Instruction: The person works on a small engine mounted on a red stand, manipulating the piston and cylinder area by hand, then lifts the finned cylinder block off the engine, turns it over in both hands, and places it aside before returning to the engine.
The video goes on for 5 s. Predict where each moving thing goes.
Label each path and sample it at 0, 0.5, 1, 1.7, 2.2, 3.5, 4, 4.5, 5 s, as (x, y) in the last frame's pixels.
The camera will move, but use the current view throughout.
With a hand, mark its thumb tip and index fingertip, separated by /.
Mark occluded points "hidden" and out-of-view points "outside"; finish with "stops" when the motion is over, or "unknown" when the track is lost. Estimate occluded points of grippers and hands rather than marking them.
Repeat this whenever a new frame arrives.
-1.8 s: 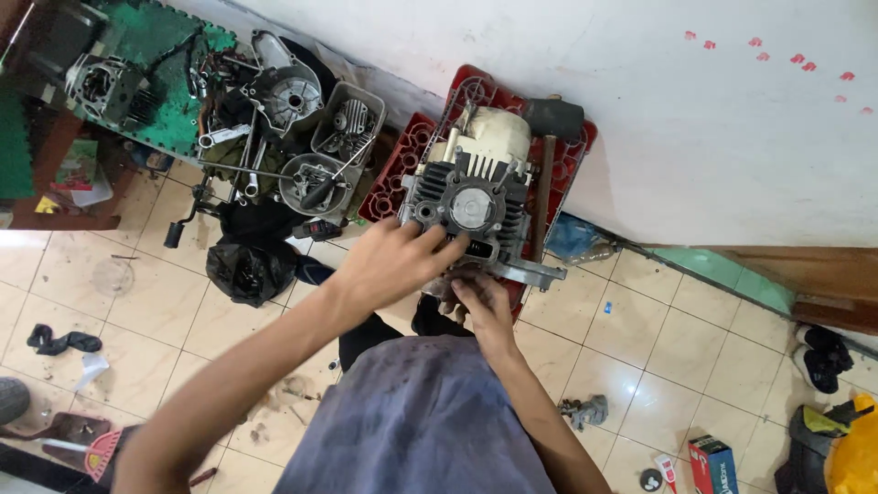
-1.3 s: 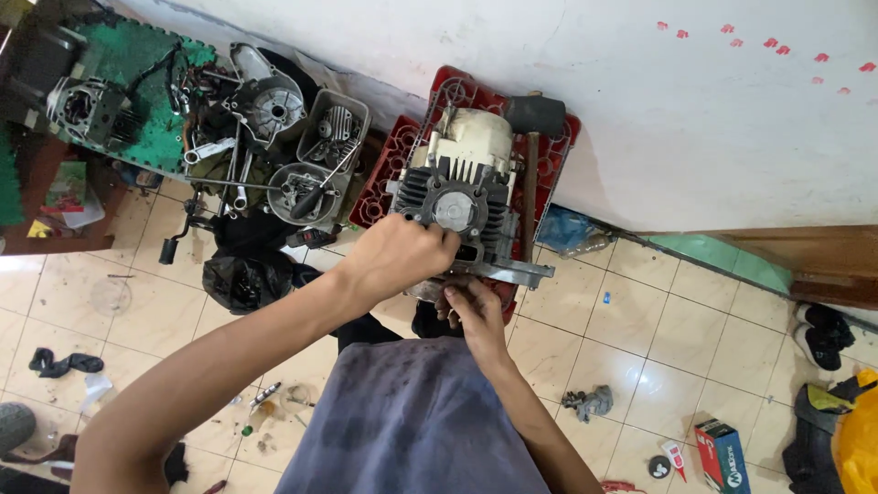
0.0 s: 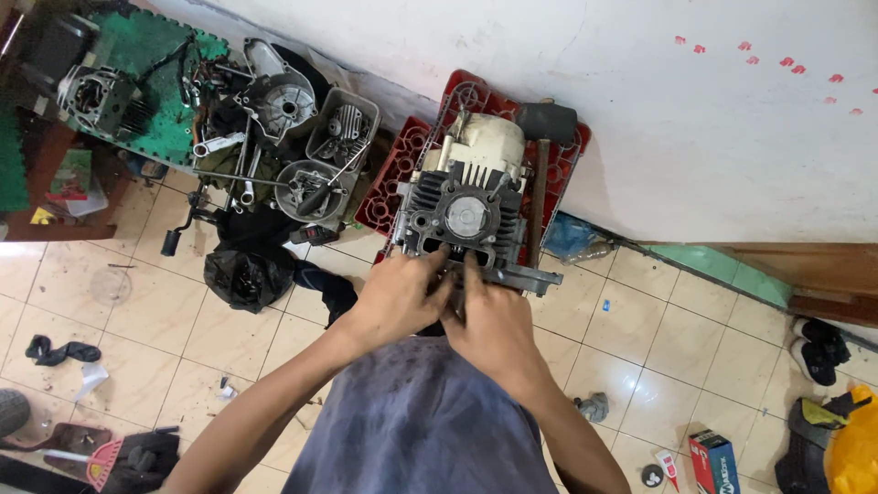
metal timing chain: (457, 255) (457, 250) (460, 251) (459, 251) (457, 254) (442, 241) (441, 239) stops
left hand: (449, 281)/(445, 259) (442, 268)/(418, 268) (452, 285)/(429, 268) (459, 264)/(438, 266) (455, 267)/(455, 251) (407, 242)/(403, 224) (398, 237)/(403, 211) (407, 238)/(410, 220) (407, 240)/(413, 228)
right hand: (449, 308)/(472, 250) (451, 299)/(478, 254) (464, 311)/(465, 250) (449, 300)/(473, 248) (450, 308)/(467, 252) (406, 352)/(397, 339) (433, 331)/(425, 321) (450, 253)/(457, 235) (457, 252)/(466, 239)

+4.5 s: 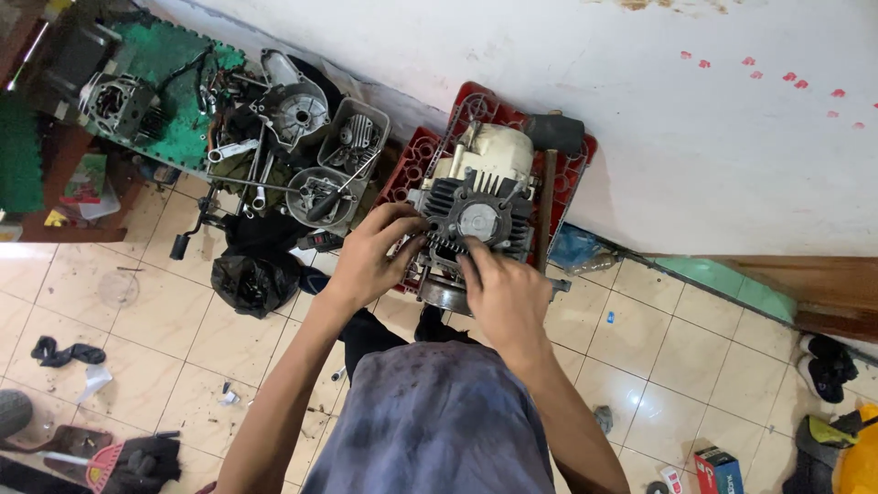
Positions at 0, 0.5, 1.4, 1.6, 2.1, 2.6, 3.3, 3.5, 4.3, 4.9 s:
left hand: (420, 242)/(423, 225) (419, 244)/(426, 232) (437, 276)/(442, 245) (429, 279)/(431, 257) (467, 282)/(456, 279) (466, 281)/(456, 277) (453, 289)/(439, 269) (468, 283)/(457, 255) (465, 279)/(470, 256) (465, 268)/(451, 260)
right hand: (462, 258)/(468, 241) (468, 257)/(478, 244) (486, 260)/(496, 260) (488, 265)/(497, 258) (488, 287)/(497, 282) (473, 295)/(474, 259) (467, 295)/(455, 286) (477, 283)/(466, 287) stops

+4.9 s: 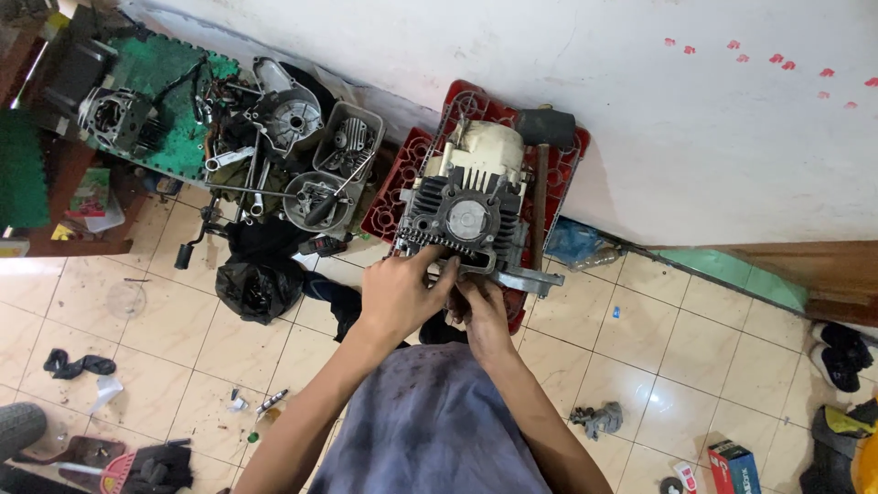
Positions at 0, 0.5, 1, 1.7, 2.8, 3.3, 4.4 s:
left hand: (453, 262)/(440, 254) (448, 266)/(432, 265) (450, 282)/(431, 267) (458, 255)/(434, 265) (464, 258)/(429, 266) (467, 254)/(438, 266) (432, 292)/(436, 259)

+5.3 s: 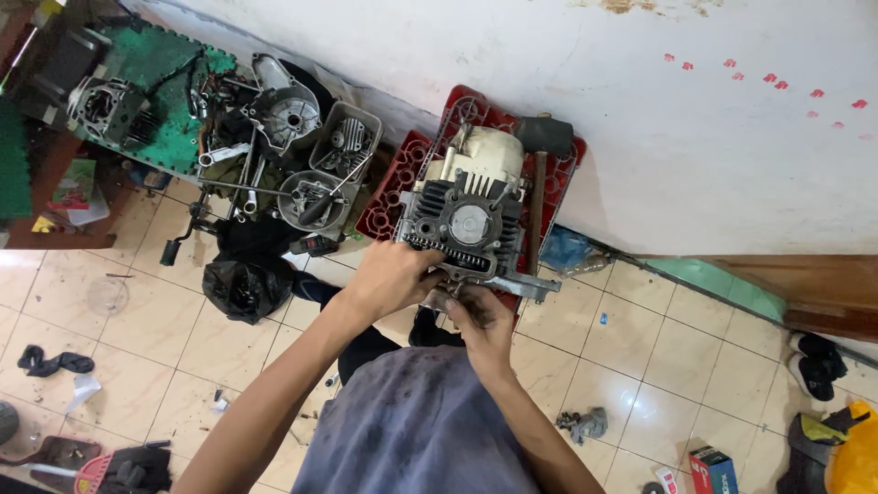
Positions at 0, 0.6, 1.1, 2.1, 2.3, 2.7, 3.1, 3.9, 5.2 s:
small silver bolt: (454, 290) (449, 288) (234, 237) hidden hidden hidden hidden hidden hidden
left hand: (441, 279)/(438, 261) (446, 284)/(444, 265) (465, 284)/(452, 268) (470, 287)/(454, 272) (451, 291)/(455, 273) (444, 293)/(445, 273) (451, 306)/(445, 275) (452, 303)/(444, 271) (468, 299)/(461, 263)
right hand: (451, 303)/(453, 294) (457, 300)/(440, 291) (241, 253)/(239, 250) (462, 320)/(452, 310) (479, 348)/(473, 314) (484, 310)/(471, 256) (487, 318)/(475, 262) (493, 303)/(468, 255) (486, 308)/(474, 255)

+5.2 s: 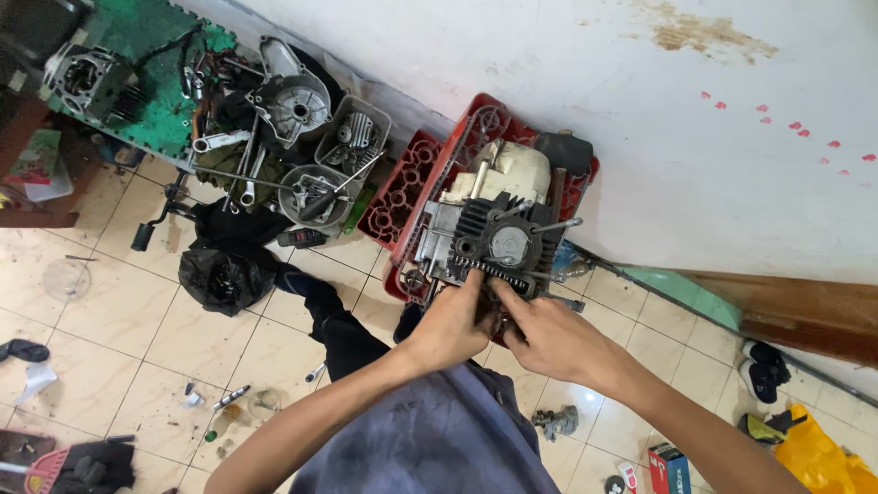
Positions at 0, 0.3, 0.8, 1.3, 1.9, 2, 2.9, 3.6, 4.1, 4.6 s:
metal timing chain: (488, 270) (488, 270) (496, 279) (503, 282) (509, 296) (513, 294) (501, 278) (508, 282) hidden hidden
small dark chain guide roller: hidden hidden hidden (432, 349) (391, 324) (392, 317) (416, 295) (376, 259) hidden hidden
left hand: (489, 319)/(482, 282) (484, 323)/(479, 285) (472, 341)/(491, 287) (432, 359)/(446, 342) (397, 330)/(404, 315) (397, 324)/(403, 308) (424, 302)/(417, 284) (378, 258)/(381, 242) (352, 237)/(354, 236) (356, 272)/(358, 272)
right hand: (509, 330)/(496, 276) (509, 336)/(496, 275) (535, 326)/(521, 288) (510, 316)/(514, 290) (514, 329)/(525, 303) (517, 323)/(529, 305) (497, 317)/(511, 283) (486, 322)/(519, 282) unknown

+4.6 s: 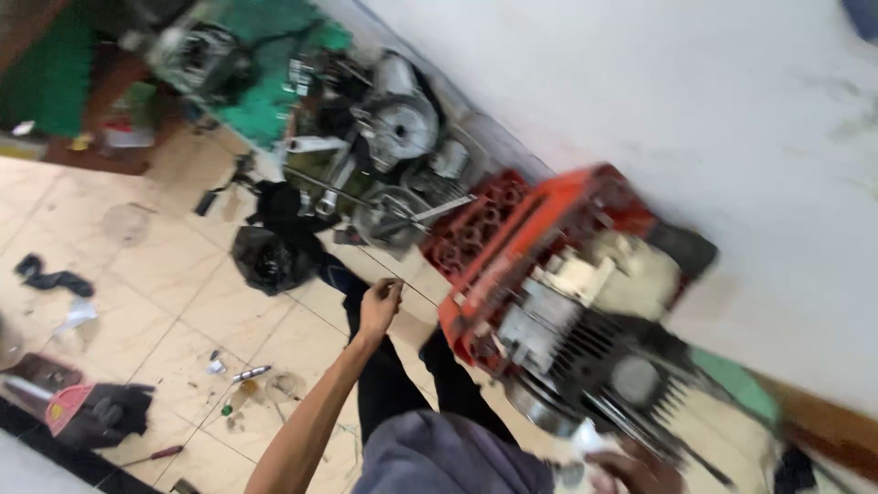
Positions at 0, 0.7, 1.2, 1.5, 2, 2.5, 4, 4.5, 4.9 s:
metal timing chain: hidden (615, 441) (568, 445) (552, 424) (566, 436) (560, 426) (584, 389) stops
left hand: (402, 280)/(403, 279) (421, 326)/(419, 321) (435, 346)/(432, 342) (434, 340)/(431, 337) (453, 348)/(451, 344) (450, 345)/(448, 341) (454, 339)/(452, 332) (464, 337)/(463, 333) (520, 311)/(520, 294)

